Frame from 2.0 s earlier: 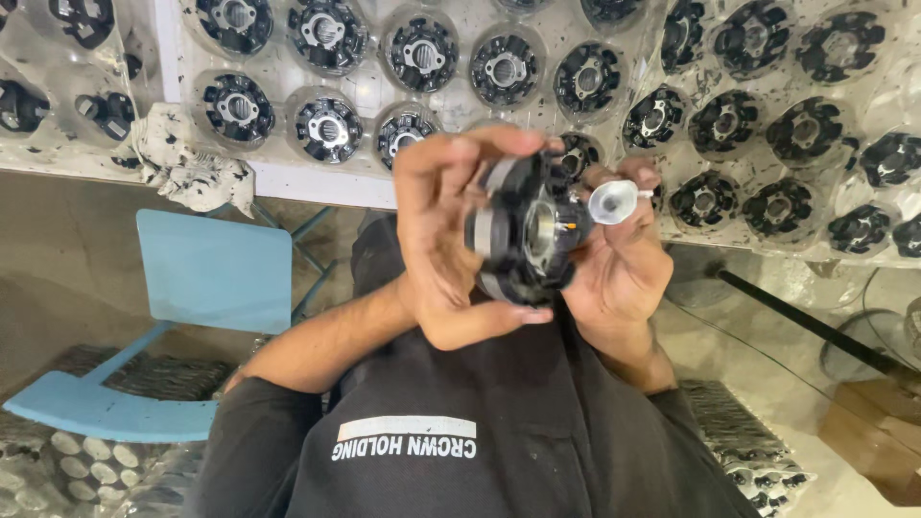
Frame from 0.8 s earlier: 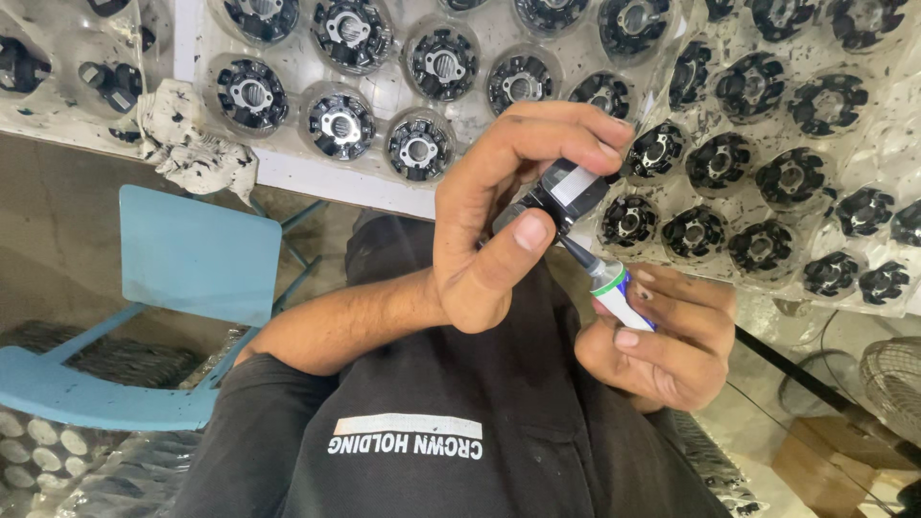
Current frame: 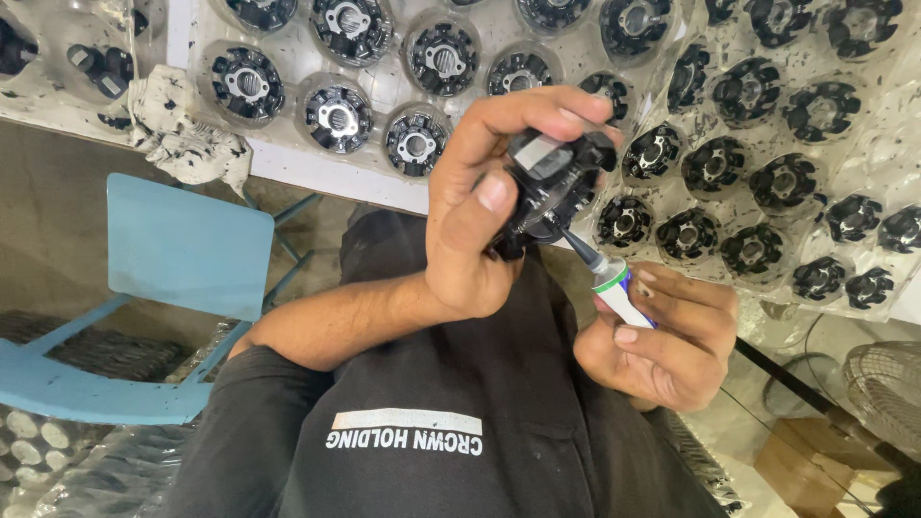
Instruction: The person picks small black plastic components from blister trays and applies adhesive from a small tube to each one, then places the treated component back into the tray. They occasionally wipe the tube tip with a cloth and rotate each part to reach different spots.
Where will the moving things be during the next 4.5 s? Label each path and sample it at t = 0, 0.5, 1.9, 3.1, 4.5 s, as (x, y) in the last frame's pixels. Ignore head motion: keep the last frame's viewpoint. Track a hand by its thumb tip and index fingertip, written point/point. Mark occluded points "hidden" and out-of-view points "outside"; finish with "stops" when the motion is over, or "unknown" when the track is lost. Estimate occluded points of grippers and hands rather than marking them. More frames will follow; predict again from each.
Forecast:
white adhesive tube with black nozzle: (616, 289) (634, 263) (668, 216) (602, 187) (600, 253)
black stator with metal center ring: (547, 190) (547, 163) (472, 139) (453, 154) (453, 154)
black stator with metal center ring: (540, 101) (540, 101) (540, 101) (573, 170) (502, 41)
left hand: (495, 178)/(555, 138) (487, 125)/(548, 107) (458, 102)/(472, 96) (561, 232)/(538, 183) (512, 126)/(579, 111)
right hand: (602, 288)/(631, 326) (623, 261)/(657, 305) (646, 220)/(711, 237) (620, 189)/(624, 191) (583, 248)/(609, 289)

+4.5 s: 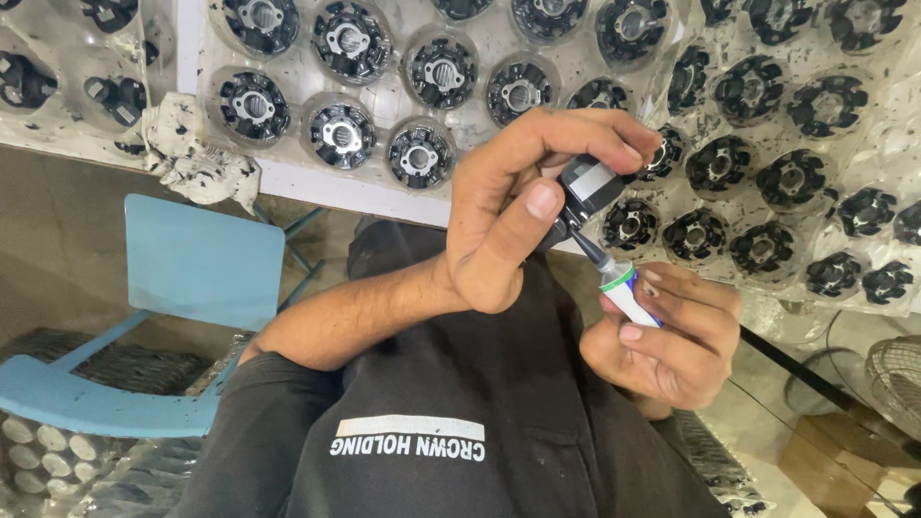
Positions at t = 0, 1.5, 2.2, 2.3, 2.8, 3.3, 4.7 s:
white adhesive tube with black nozzle: (623, 289) (612, 292) (597, 291) (593, 289) (702, 307) (717, 310) (474, 273)
black stator with metal center ring: (576, 194) (499, 205) (486, 203) (482, 202) (524, 172) (540, 185) (540, 185)
black stator with metal center ring: (520, 92) (520, 92) (520, 92) (520, 92) (520, 92) (520, 92) (331, 190)
left hand: (547, 191)/(606, 169) (467, 151)/(525, 152) (458, 139)/(528, 145) (455, 133)/(524, 144) (526, 125)/(541, 132) (544, 159)/(556, 145) (311, 190)/(402, 141)
right hand: (606, 284)/(633, 325) (604, 294)/(630, 329) (586, 287)/(606, 325) (586, 280)/(599, 319) (695, 311)/(736, 342) (715, 311)/(752, 346) (461, 269)/(504, 297)

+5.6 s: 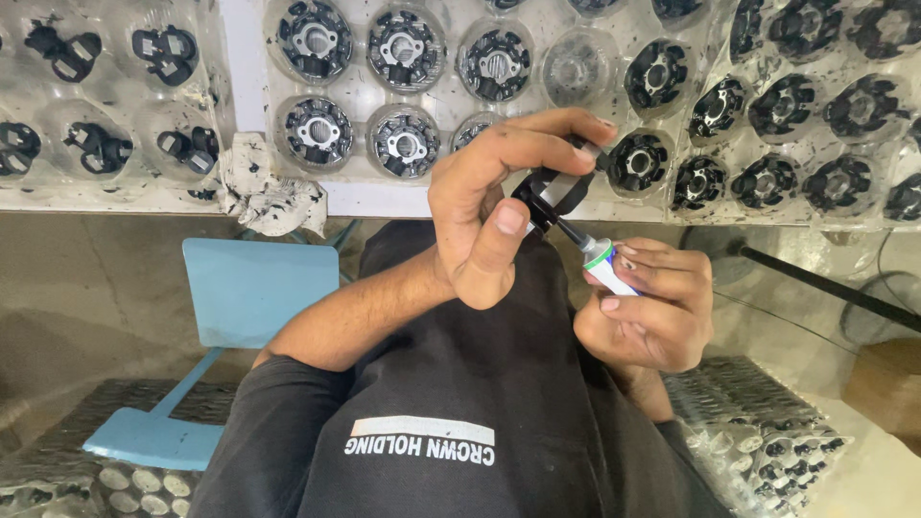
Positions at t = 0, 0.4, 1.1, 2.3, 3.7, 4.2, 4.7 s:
white adhesive tube with black nozzle: (604, 265) (604, 263) (609, 251) (618, 237) (721, 243) (731, 188) (715, 191)
black stator with metal center ring: (554, 187) (542, 188) (523, 167) (529, 165) hidden (580, 63) (580, 63)
black stator with metal center ring: (658, 73) (658, 73) (658, 73) (658, 73) (658, 73) (672, 95) (798, 179)
left hand: (513, 205)/(567, 155) (500, 191)/(556, 140) (464, 136)/(517, 113) (464, 126)/(528, 121) (611, 81)/(618, 63) (670, 130)/(642, 100) (706, 233)/(685, 155)
right hand: (590, 251)/(617, 294) (595, 249)/(618, 292) (595, 234)/(626, 276) (607, 224)/(633, 264) (702, 241)/(741, 264) (737, 196)/(759, 206) (733, 203)/(740, 197)

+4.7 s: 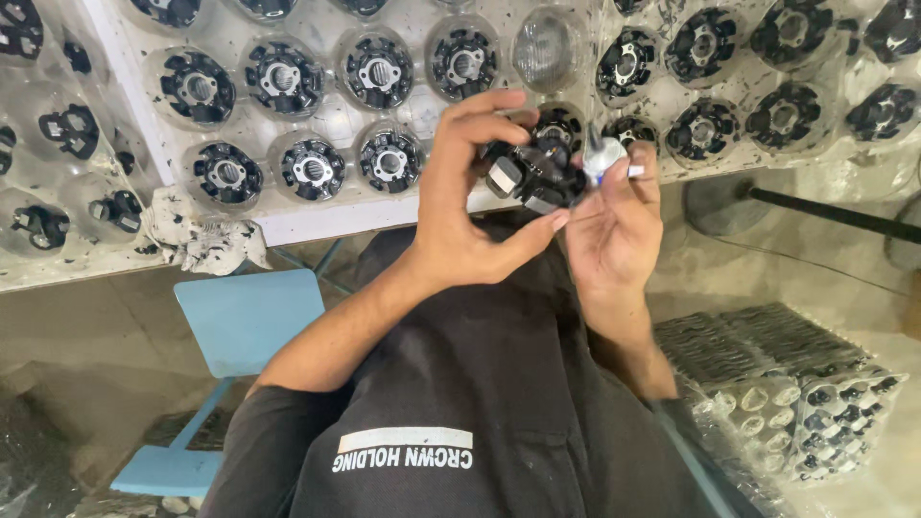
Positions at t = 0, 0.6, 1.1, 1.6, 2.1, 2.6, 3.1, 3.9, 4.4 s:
white adhesive tube with black nozzle: (604, 160) (560, 281) (515, 289) (500, 276) (498, 270) (496, 256) (497, 252) (651, 218) (654, 182)
black stator with metal center ring: (532, 173) (352, 255) (330, 252) (327, 235) (320, 215) (379, 196) (390, 184) (535, 46) (547, 54)
left hand: (559, 215)/(517, 144) (344, 259)/(427, 181) (333, 263)/(408, 195) (315, 219)/(395, 168) (287, 188)/(359, 144) (329, 159)/(393, 135) (334, 143)/(398, 132) outside (478, 73)/(487, 49)
right hand: (621, 169)/(631, 160) (554, 280)/(593, 317) (503, 283)/(525, 322) (499, 264)/(514, 300) (493, 252)/(510, 294) (487, 251)/(516, 280) (495, 239)/(506, 277) (632, 213)/(676, 240) (630, 180)/(682, 203)

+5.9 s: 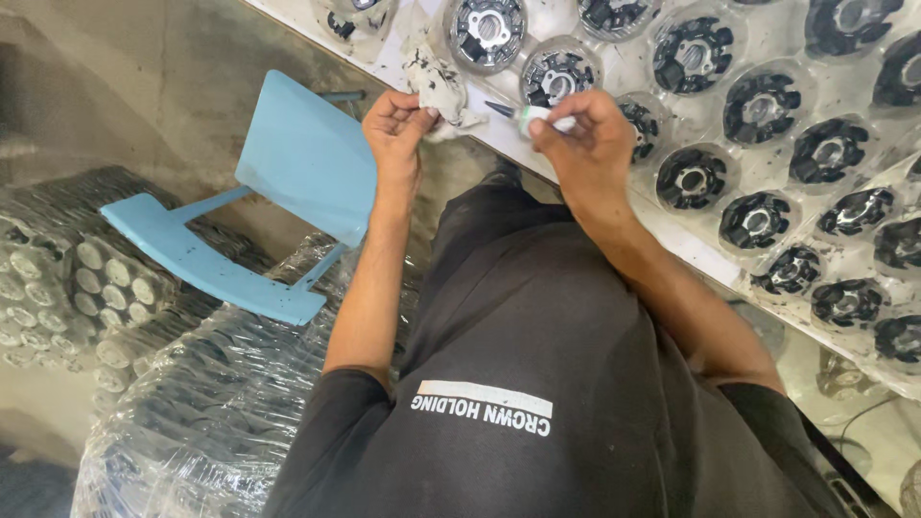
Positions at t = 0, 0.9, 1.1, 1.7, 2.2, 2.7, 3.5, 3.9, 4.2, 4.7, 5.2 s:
white adhesive tube with black nozzle: (537, 121) (514, 118) (517, 116) (547, 123) (563, 146) (568, 167) (581, 166) (585, 180) (591, 187) (611, 191) (650, 152)
stained white cloth: (436, 86) (481, 111) (487, 105) (548, 94) (591, 88) (593, 114) (607, 126) (617, 130) (625, 137) (633, 135) (660, 95)
left hand: (435, 94)/(424, 85) (472, 112)/(472, 93) (472, 114)/(475, 92) (490, 116)/(523, 98) (518, 113)/(565, 89) (558, 116)/(578, 101) (566, 127)/(591, 116) (561, 130)/(598, 120) (562, 140)/(612, 133) (586, 136)/(608, 130) (585, 127)/(617, 111)
right hand: (536, 124)/(556, 115) (511, 127)/(528, 109) (524, 124)/(529, 118) (573, 134)/(559, 135) (564, 165)/(572, 145) (580, 173)/(560, 171) (573, 183)/(560, 178) (597, 206)/(574, 192) (598, 198)/(574, 201) (586, 221)/(586, 189) (669, 158)/(665, 151)

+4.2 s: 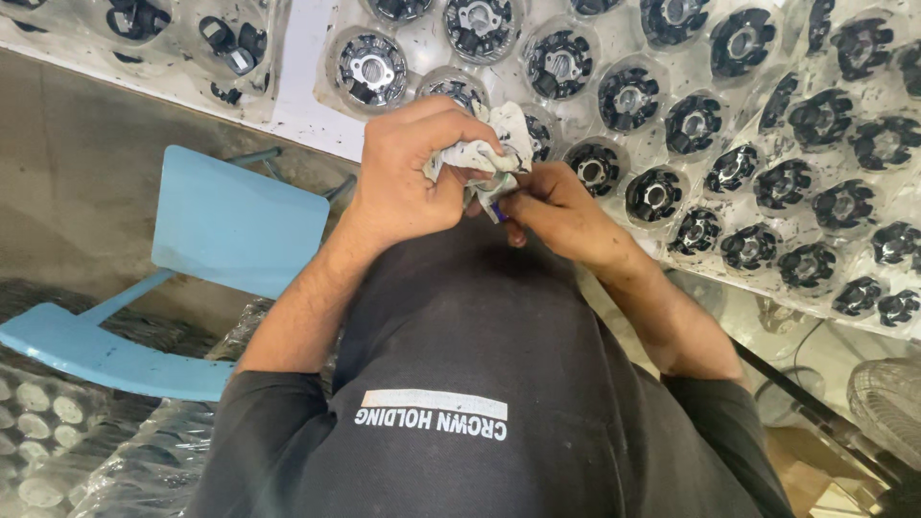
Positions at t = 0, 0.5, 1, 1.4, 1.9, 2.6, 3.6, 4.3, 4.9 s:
white adhesive tube with black nozzle: (495, 193) (510, 193) (534, 152) (522, 146) (474, 170) (524, 146) (739, 220) (802, 203) (893, 292)
stained white cloth: (484, 145) (485, 142) (496, 104) (469, 127) (403, 168) outside outside stops
black stator with metal center ring: (672, 11) (672, 11) (672, 11) (672, 11) (672, 11) (672, 11) (672, 11) (747, 135) outside
left hand: (450, 157)/(489, 142) (468, 149)/(484, 141) (466, 142)/(486, 123) (461, 151)/(467, 136) (399, 165)/(400, 154) outside (618, 33)/(640, 3) (734, 165)/(731, 102) outside
right hand: (503, 202)/(484, 209) (495, 225)/(488, 196) (551, 154)/(546, 148) (515, 156)/(525, 139) (476, 176)/(477, 152) (535, 150)/(531, 131) (752, 230)/(762, 216) (810, 217)/(824, 200) (888, 298)/outside

